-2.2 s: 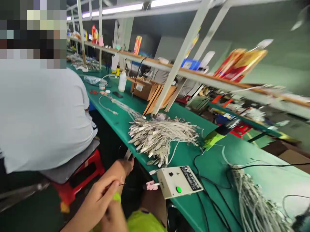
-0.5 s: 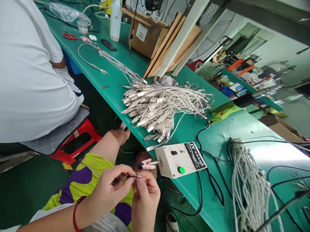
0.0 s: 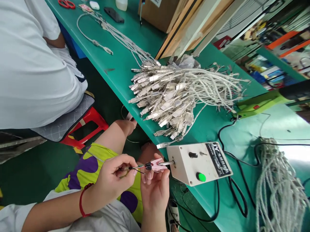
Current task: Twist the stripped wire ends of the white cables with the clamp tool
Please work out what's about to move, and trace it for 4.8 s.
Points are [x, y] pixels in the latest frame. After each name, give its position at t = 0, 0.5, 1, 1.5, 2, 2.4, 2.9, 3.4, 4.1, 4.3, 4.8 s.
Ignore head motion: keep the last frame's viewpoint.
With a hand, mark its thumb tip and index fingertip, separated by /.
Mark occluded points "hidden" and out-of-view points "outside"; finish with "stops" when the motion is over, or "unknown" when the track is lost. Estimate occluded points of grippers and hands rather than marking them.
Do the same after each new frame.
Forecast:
white USB cable with stripped wires: [128, 169] [132, 167] [132, 169] [126, 180] [125, 185] [127, 182] [128, 172] [132, 165] [136, 166] [132, 172] [128, 183]
left hand: [133, 169]/[135, 170] [139, 167]/[138, 167] [139, 168]/[139, 168] [133, 178]/[132, 178] [136, 185]/[136, 187] [137, 184]/[136, 185] [138, 174]/[136, 176] [139, 167]/[137, 168] [139, 168]/[137, 169] [135, 174]/[133, 175] [139, 190]/[137, 189]
right hand: [166, 165]/[152, 155] [164, 165]/[156, 157] [164, 172]/[150, 168] [140, 182]/[137, 178] [141, 183]/[138, 182] [142, 181]/[140, 180] [164, 166]/[153, 160] [164, 166]/[155, 159] [157, 173]/[149, 181] [150, 177]/[145, 175] [144, 180]/[140, 181]

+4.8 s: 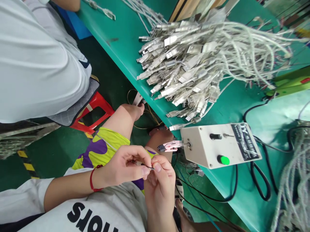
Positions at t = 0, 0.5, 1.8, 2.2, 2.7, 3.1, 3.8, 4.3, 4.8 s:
white USB cable with stripped wires: [140, 164] [142, 163] [139, 149] [141, 150] [142, 151] [138, 158] [140, 162] [141, 164] [141, 159]
left hand: [151, 171]/[150, 170] [151, 167]/[150, 167] [150, 149]/[147, 149] [153, 150]/[149, 151] [152, 153]/[150, 152] [149, 159]/[146, 159] [151, 167]/[151, 165] [152, 168]/[150, 168] [151, 161]/[149, 160]

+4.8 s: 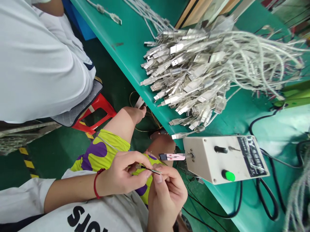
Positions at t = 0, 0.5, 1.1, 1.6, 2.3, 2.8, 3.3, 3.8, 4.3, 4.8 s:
white USB cable with stripped wires: [141, 167] [139, 160] [142, 156] [143, 157] [142, 169] [143, 174] [145, 178] [146, 177] [145, 174] [152, 180]
left hand: [150, 171]/[149, 169] [148, 161]/[147, 161] [151, 157]/[149, 157] [152, 159]/[152, 159] [149, 170]/[147, 171] [151, 178]/[149, 176] [155, 182]/[151, 182] [154, 179]/[151, 179] [152, 174]/[153, 177] [152, 175]/[152, 178]
right hand: [155, 172]/[155, 170] [176, 163]/[159, 164] [182, 157]/[166, 147] [181, 160]/[164, 148] [155, 170]/[150, 166] [155, 172]/[152, 170] [157, 168]/[153, 169] [157, 165]/[153, 168] [161, 165]/[153, 169] [161, 181]/[160, 181]

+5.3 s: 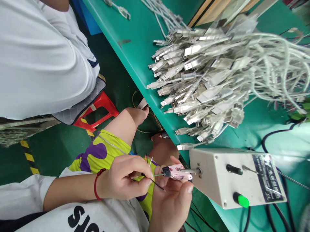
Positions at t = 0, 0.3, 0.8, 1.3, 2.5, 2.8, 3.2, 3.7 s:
white USB cable with stripped wires: [144, 175] [143, 169] [145, 168] [146, 169] outside outside outside hidden
left hand: [151, 175]/[151, 179] [152, 171]/[150, 173] [155, 172]/[154, 171] [156, 174]/[154, 173] outside unknown
right hand: [189, 179]/[170, 163] [185, 174]/[173, 161] [185, 174]/[173, 161] [180, 177]/[168, 159] outside unknown

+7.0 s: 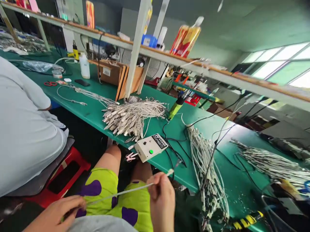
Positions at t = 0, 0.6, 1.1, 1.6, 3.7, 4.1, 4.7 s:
white USB cable with stripped wires: [122, 193] [128, 172] [132, 175] [129, 171] hidden hidden [124, 177]
right hand: [166, 173]/[155, 185] [121, 186]/[122, 201] [133, 171]/[132, 174] [142, 166]/[137, 171] unknown

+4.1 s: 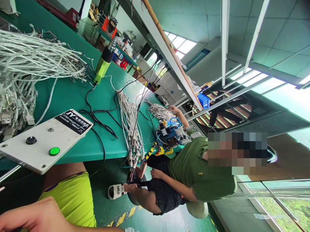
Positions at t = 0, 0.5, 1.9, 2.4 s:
pink clamp with black tips: outside outside outside [1, 186]

